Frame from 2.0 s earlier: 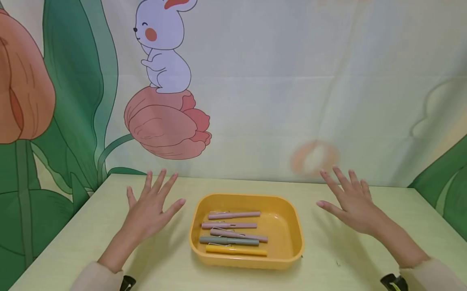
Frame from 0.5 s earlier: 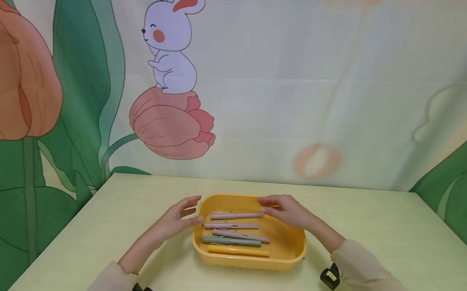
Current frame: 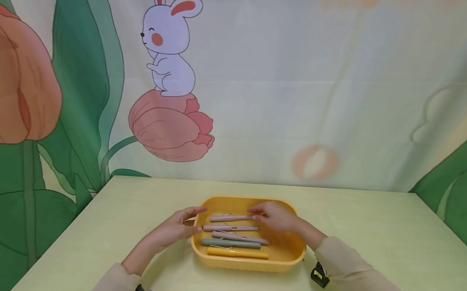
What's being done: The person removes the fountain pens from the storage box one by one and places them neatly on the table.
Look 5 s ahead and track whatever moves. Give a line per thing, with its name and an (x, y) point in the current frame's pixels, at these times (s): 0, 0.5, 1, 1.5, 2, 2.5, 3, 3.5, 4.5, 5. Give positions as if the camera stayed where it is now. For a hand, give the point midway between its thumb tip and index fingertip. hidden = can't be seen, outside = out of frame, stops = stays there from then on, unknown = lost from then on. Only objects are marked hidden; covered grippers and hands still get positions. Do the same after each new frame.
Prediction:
pink fountain pen: (236, 218) (236, 219) (237, 220) (242, 220) (244, 220) (263, 218) (283, 211) (306, 205) (332, 207) (329, 208)
right hand: (249, 209) (248, 214) (250, 218) (255, 216) (252, 216) (268, 208) (286, 202) (309, 198) (333, 199) (328, 202)

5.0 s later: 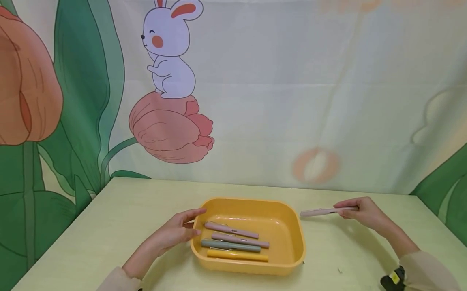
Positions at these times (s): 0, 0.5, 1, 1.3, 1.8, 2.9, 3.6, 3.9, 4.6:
right hand: (328, 204) (325, 209) (322, 214) (323, 214) (324, 214) (313, 199) (284, 212) (271, 216) (247, 221)

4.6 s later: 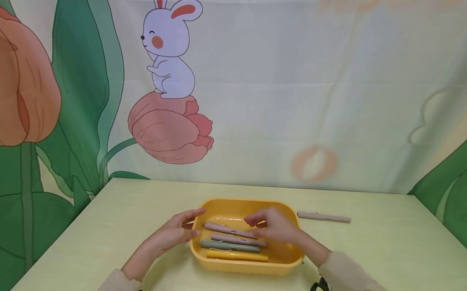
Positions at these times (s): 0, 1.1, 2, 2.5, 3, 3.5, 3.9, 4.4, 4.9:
pink fountain pen: (231, 231) (230, 230) (240, 221) (266, 214) (291, 212) (318, 210) (331, 213) (336, 222) (337, 225)
right hand: (247, 221) (240, 227) (251, 218) (276, 213) (300, 212) (324, 211) (337, 213) (341, 220) (340, 223)

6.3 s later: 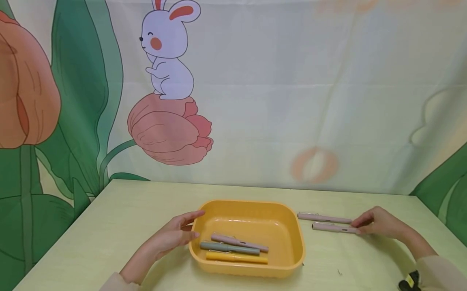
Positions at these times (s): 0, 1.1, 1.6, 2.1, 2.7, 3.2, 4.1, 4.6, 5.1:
right hand: (344, 223) (346, 222) (348, 217) (340, 211) (310, 212) (277, 220) (254, 233) (254, 239) (254, 240)

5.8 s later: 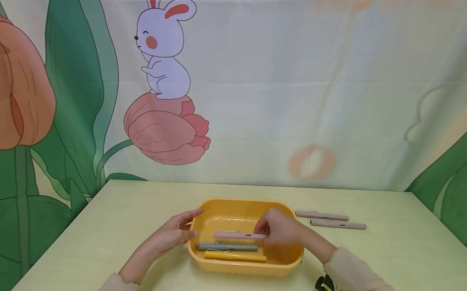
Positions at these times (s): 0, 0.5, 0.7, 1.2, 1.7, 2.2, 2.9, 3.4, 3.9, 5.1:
pink fountain pen: (244, 236) (253, 232) (259, 232) (279, 225) (301, 222) (325, 223) (329, 232) (328, 235) (327, 236) (327, 232)
right hand: (258, 233) (270, 228) (275, 227) (292, 223) (313, 221) (333, 223) (339, 231) (334, 232) (334, 233) (334, 229)

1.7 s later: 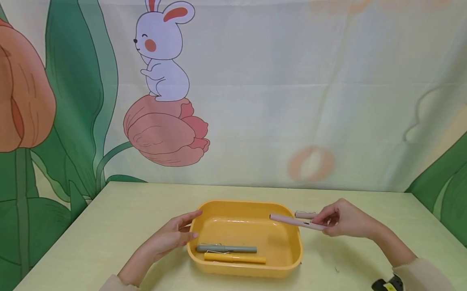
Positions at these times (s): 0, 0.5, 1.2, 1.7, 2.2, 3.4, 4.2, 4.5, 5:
pink fountain pen: (300, 223) (323, 225) (328, 234) stops
right hand: (312, 223) (332, 224) (338, 232) (334, 234) (333, 234) (333, 230) (332, 229) (329, 225) (316, 221)

